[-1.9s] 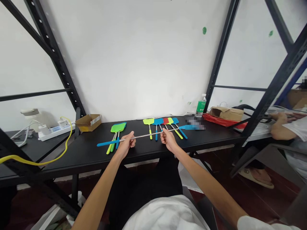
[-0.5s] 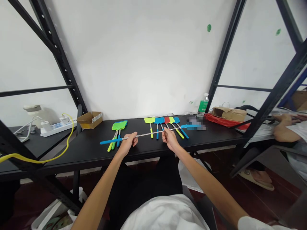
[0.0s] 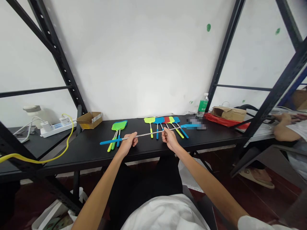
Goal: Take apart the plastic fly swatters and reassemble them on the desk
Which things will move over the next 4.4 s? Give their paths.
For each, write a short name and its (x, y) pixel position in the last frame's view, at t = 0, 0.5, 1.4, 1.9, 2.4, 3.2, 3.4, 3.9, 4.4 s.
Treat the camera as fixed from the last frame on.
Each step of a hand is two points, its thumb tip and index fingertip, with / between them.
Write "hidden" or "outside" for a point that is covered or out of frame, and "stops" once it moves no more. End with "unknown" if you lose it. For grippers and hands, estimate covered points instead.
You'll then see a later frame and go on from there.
blue telescopic fly swatter: (149, 134) (149, 134) (152, 128) (151, 128) (151, 126) (143, 125) (144, 125) (147, 124) (148, 124)
left hand: (137, 132)/(134, 142) (137, 132)/(130, 142) (122, 129)/(114, 139) (119, 129)/(112, 139) (120, 125)/(117, 133) (100, 127)/(98, 129) (100, 127)/(98, 128) (98, 125)/(97, 127) (94, 127)/(81, 125)
right hand: (163, 127)/(164, 135) (165, 126)/(165, 134) (185, 119)/(186, 125) (186, 119)/(187, 125) (189, 118)/(190, 124) (198, 118)/(196, 117) (201, 117)/(198, 117) (207, 113)/(202, 116) (214, 119)/(208, 123)

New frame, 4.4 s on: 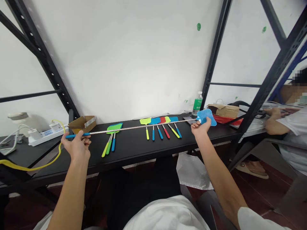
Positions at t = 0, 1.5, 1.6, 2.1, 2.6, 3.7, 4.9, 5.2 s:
blue telescopic fly swatter: (141, 127) (131, 131) (131, 131) (139, 126) (137, 125) (148, 128) (150, 131) (151, 132)
left hand: (85, 133)/(70, 132) (67, 139)/(51, 140) (71, 137)/(55, 138) (86, 132)/(72, 133) (84, 131)/(70, 134) (103, 135)/(101, 137) (106, 137)/(106, 138) (111, 139)/(110, 139)
right hand: (207, 117)/(202, 122) (202, 122)/(203, 119) (198, 121)/(199, 119) (196, 118)/(197, 117) (195, 117)/(197, 117) (193, 116)/(193, 120) (198, 119)/(193, 117) (197, 121)/(191, 119)

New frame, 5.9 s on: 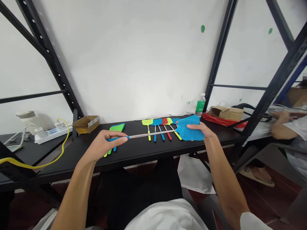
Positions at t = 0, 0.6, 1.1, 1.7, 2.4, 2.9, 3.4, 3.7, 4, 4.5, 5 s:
blue telescopic fly swatter: (154, 134) (156, 136) (139, 121) (139, 133) (142, 132) (139, 133) (137, 131) (140, 130) (146, 131) (147, 130) (145, 128)
left hand: (127, 139)/(127, 138) (141, 140)/(141, 140) (134, 131)/(137, 132) (146, 142)/(142, 135) (142, 142)/(142, 139) (138, 143)/(139, 141) (136, 142)/(137, 140) (141, 141)/(140, 138) (146, 143)/(145, 143) (148, 146)/(149, 141) (147, 144)/(146, 139)
right hand: (187, 127)/(179, 124) (171, 131)/(164, 128) (183, 117)/(180, 115) (176, 119)/(173, 120) (173, 121)/(171, 122) stops

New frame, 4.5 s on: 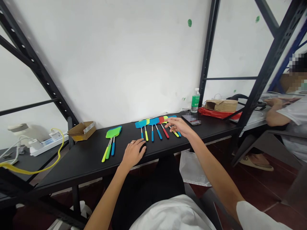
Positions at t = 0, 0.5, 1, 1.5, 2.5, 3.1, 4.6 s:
green telescopic fly swatter: (111, 141) (111, 141) (111, 141) (111, 140) (158, 126) (156, 130) (163, 124)
left hand: (145, 147)/(146, 142) (143, 146)/(143, 140) (111, 147)/(108, 146) (108, 146)/(105, 146) (145, 140)/(147, 136) (149, 141)/(148, 145) (145, 142)/(144, 149)
right hand: (167, 120)/(165, 122) (167, 120)/(165, 122) (167, 121)/(165, 122) (167, 120)/(165, 122) (163, 124)/(157, 124) (154, 127)/(155, 131) (173, 112)/(173, 116)

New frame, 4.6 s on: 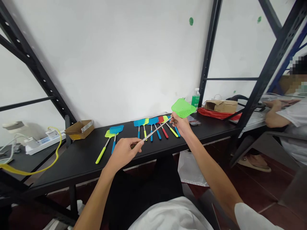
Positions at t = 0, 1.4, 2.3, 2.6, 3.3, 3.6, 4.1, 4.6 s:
green telescopic fly swatter: (162, 125) (162, 124) (156, 124) (151, 125) (145, 117) (131, 124) (117, 130) (119, 132)
left hand: (144, 143)/(143, 149) (143, 142)/(144, 140) unknown
right hand: (173, 112)/(172, 116) (163, 117)/(158, 125) (192, 106)/(188, 113) (192, 107)/(188, 114) (190, 109)/(186, 111) (184, 109)/(182, 110) (182, 112)/(180, 113) (190, 110)/(187, 111)

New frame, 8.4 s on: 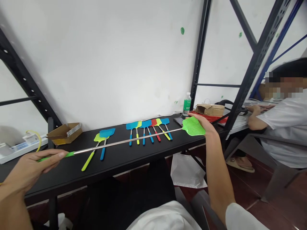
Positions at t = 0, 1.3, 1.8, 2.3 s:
green telescopic fly swatter: (122, 142) (110, 146) (121, 143) (137, 141)
right hand: (193, 114)/(189, 114) (153, 129)/(154, 126) (151, 128)/(151, 126) (151, 128)/(151, 126)

